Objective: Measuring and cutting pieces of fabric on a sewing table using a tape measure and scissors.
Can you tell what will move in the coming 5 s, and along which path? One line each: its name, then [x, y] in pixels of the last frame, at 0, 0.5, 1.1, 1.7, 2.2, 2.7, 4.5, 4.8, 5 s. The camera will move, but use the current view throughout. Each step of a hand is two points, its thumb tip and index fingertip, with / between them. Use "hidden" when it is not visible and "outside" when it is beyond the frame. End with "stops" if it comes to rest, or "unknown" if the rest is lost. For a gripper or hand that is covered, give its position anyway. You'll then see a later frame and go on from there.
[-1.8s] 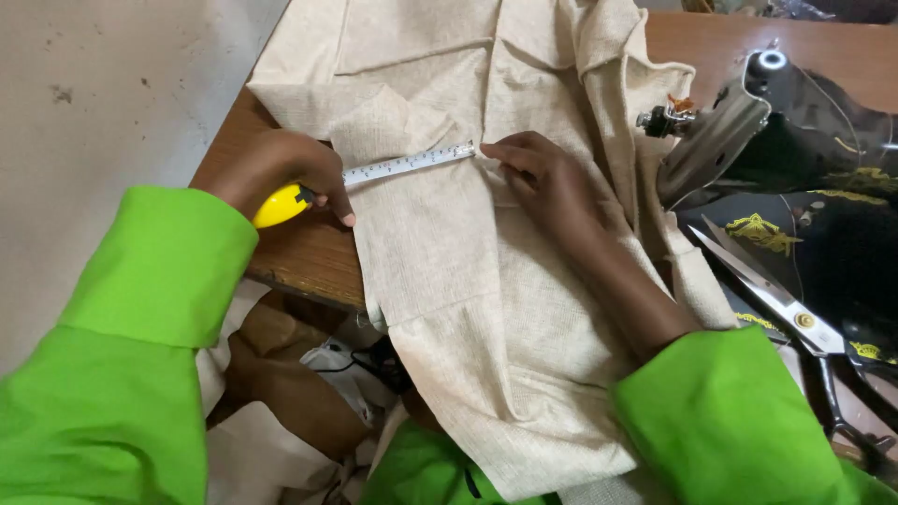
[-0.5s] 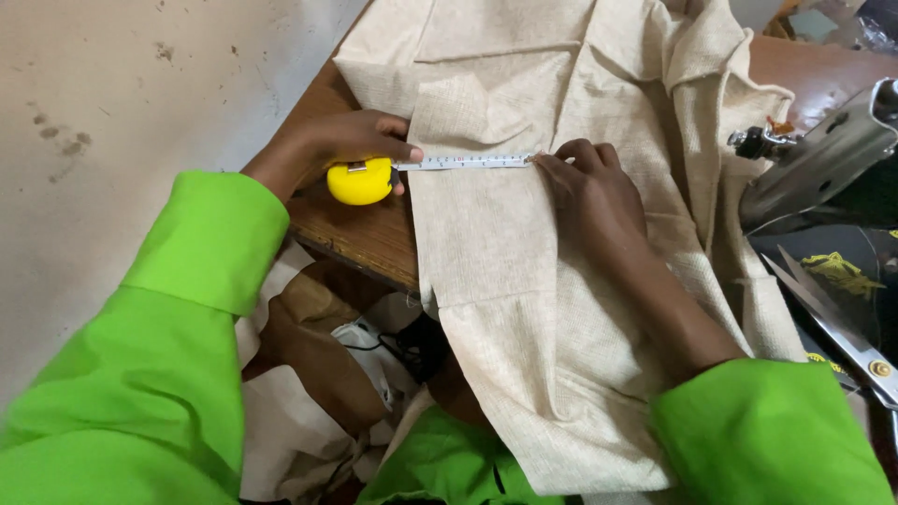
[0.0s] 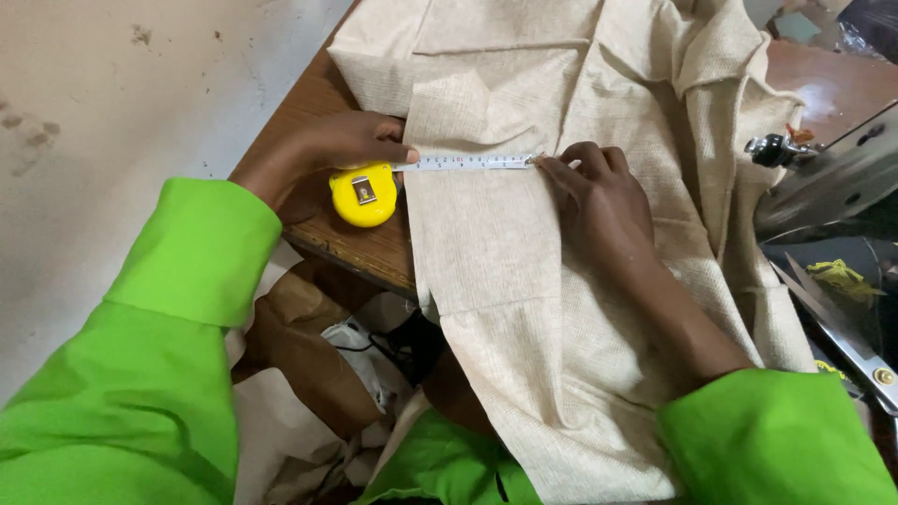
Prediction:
yellow tape measure: [365, 194] [382, 199] [360, 190] [353, 196] [354, 194] [365, 208] [378, 213] stops
beige fabric garment: [575, 224] [573, 226] [568, 228] [563, 229] [563, 240] [566, 240] [583, 239] [572, 238] [564, 238]
left hand: [417, 156]/[412, 156] [420, 152]/[415, 155] [414, 146]/[410, 149] [412, 160]/[394, 162] [409, 155]/[404, 148] [409, 175]/[401, 153] [409, 175]/[406, 169] stops

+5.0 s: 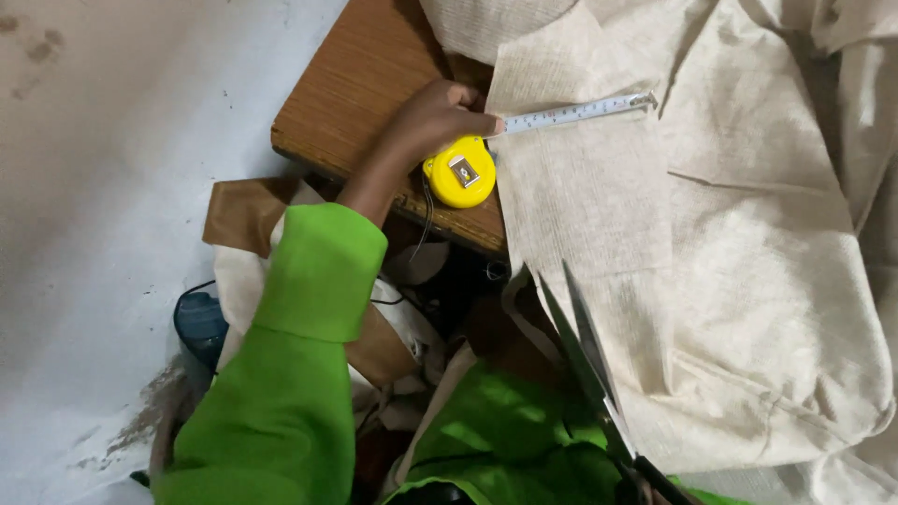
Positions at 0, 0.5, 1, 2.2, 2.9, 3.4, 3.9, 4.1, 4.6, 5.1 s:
black-handled tailor's scissors: hidden [573, 389] [553, 366] [552, 327] [553, 329] [545, 287] [550, 282] [546, 269] [545, 245] [550, 245]
beige fabric garment: [688, 210] [681, 231] [672, 226] [678, 222] [679, 221] [680, 219] [681, 216] [683, 216] [682, 206] [682, 218]

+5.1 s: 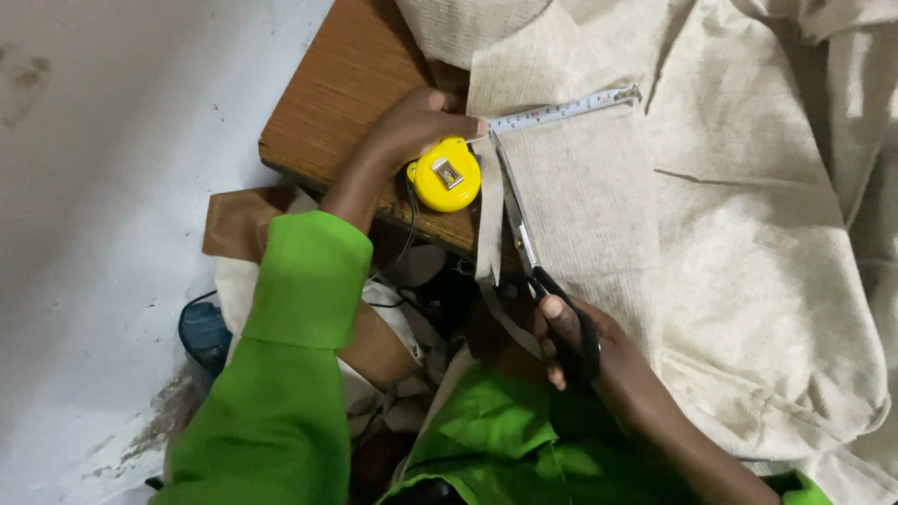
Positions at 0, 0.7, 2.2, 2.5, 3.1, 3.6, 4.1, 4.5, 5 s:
yellow tape measure: [446, 174] [447, 173] [434, 182] [445, 208] [525, 385] [565, 398] [597, 470] [543, 330] outside
black-handled tailor's scissors: [523, 245] [524, 246] [672, 318] [776, 159] [894, 265] [885, 92] outside outside outside
beige fabric garment: [666, 210] [664, 204] [682, 175] [697, 164] [720, 172] [731, 171] [775, 203] [758, 195] [774, 190]
left hand: [484, 128]/[477, 128] [486, 124]/[462, 135] [473, 120]/[461, 141] [484, 134]/[473, 153] [573, 329]/[565, 347] [614, 344]/[607, 362] [682, 444]/[665, 477] [564, 246]/[581, 276] outside
right hand: [545, 298]/[545, 348] [536, 307]/[547, 339] [675, 436]/[659, 413] [669, 258]/[699, 243] [808, 344]/[833, 351] [792, 199]/[826, 186] [891, 401]/outside [895, 403]/outside [794, 424]/[828, 408]

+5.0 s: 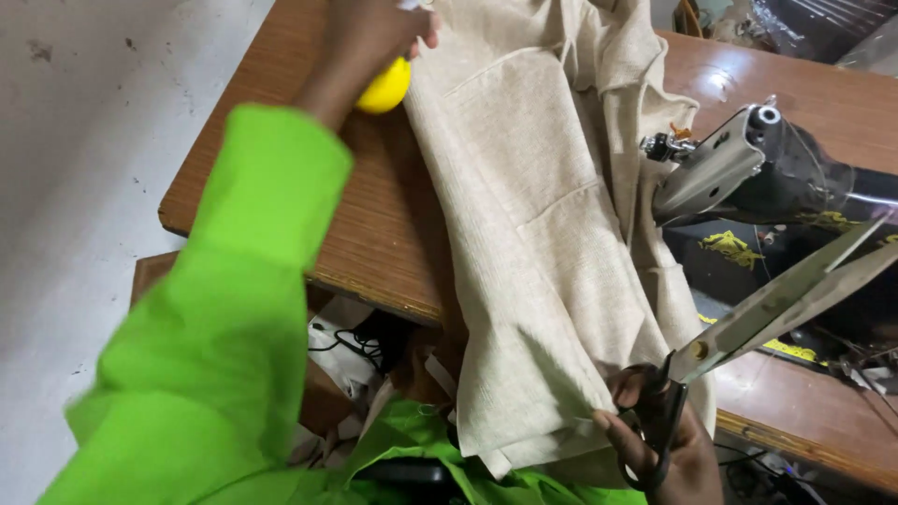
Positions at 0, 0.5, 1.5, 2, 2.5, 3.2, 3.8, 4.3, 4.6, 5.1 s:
yellow tape measure: [384, 87] [360, 119] [73, 136] [311, 16] [342, 113] [383, 244] [366, 454] outside [436, 497] [384, 437]
black-handled tailor's scissors: [699, 353] [682, 340] [634, 278] [778, 374] [701, 329] [620, 357] [718, 362] [743, 374] [718, 357] [770, 384]
beige fabric garment: [558, 224] [543, 221] [454, 216] [525, 237] [520, 238] [513, 240] [522, 256] stops
left hand: [433, 24]/[427, 46] [400, 88]/[402, 86] [108, 65]/[124, 41] [355, 59]/[352, 41] unknown
right hand: [600, 422]/[622, 404] [592, 417]/[614, 400] [521, 390]/[553, 369] [630, 411]/[662, 404] [660, 419]/[682, 389] [626, 457]/[649, 420] outside/[665, 444] [632, 454]/[660, 449] [629, 449]/[653, 445] [766, 481]/[786, 458]

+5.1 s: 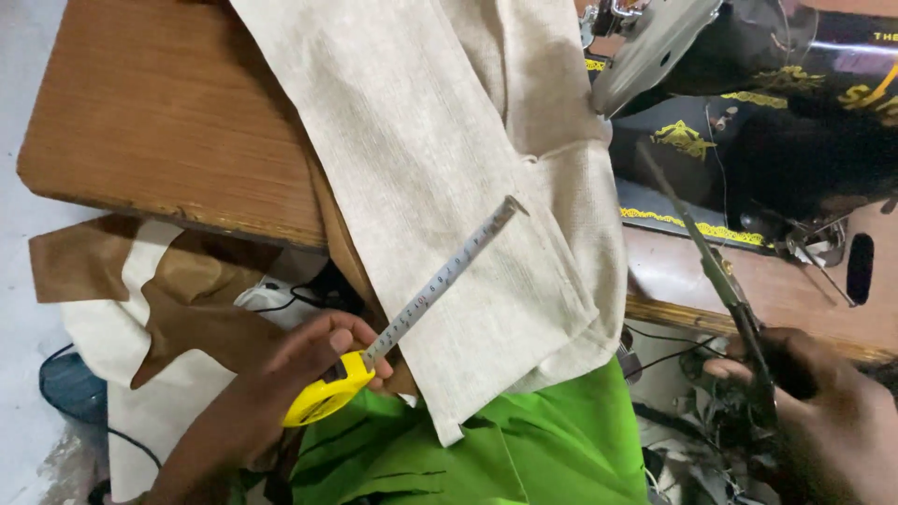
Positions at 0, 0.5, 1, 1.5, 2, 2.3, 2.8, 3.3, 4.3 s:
yellow tape measure: [330, 391] [378, 366] [384, 358] [381, 358] [361, 353] [352, 346] stops
black-handled tailor's scissors: [723, 278] [717, 201] stops
left hand: [345, 332]/[373, 347] [381, 311]/[422, 316] [399, 309]/[422, 318] [394, 308]/[421, 315] [364, 301]/[397, 308] [352, 295]/[387, 300] [346, 294]/[379, 304] [345, 295]/[376, 304] [353, 294]/[387, 303]
right hand: [719, 370]/[737, 345] [650, 310]/[655, 291] [587, 280]/[587, 280] [795, 250]/[788, 255] [532, 231]/[543, 213] [551, 207]/[556, 208] [550, 214]/[544, 199] [612, 190]/[608, 193] [510, 186]/[520, 185]

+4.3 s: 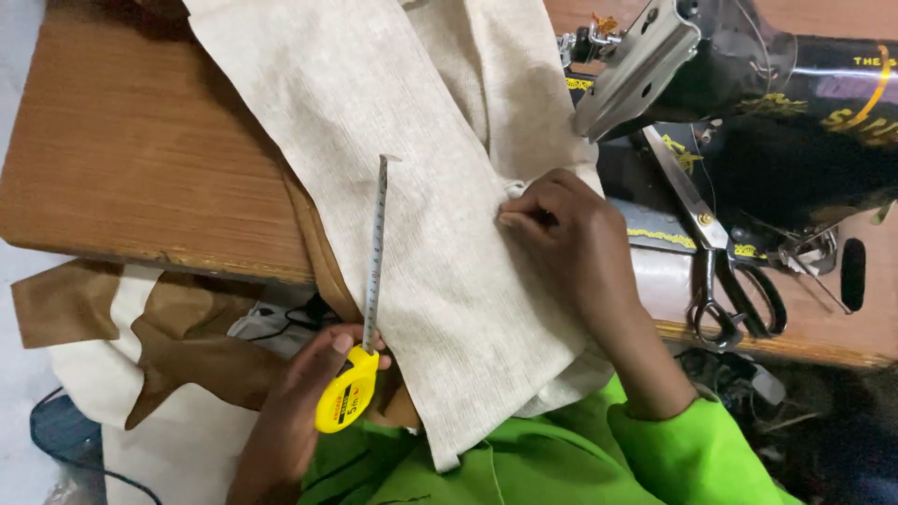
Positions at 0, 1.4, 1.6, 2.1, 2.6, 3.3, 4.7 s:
yellow tape measure: [347, 390] [357, 392] [356, 391] [356, 390] [359, 396] [365, 401] [367, 407]
left hand: [344, 339]/[380, 342] [352, 343]/[382, 348] [353, 340]/[382, 348] [354, 339]/[382, 347] [352, 346]/[380, 343] [358, 350]/[388, 347] [362, 359]/[390, 348]
right hand: [497, 221]/[507, 220] [500, 222]/[505, 224] [494, 217]/[499, 222] [576, 271]/[572, 266] [513, 264]/[520, 267] [512, 259]/[523, 265] [540, 300]/[548, 294]

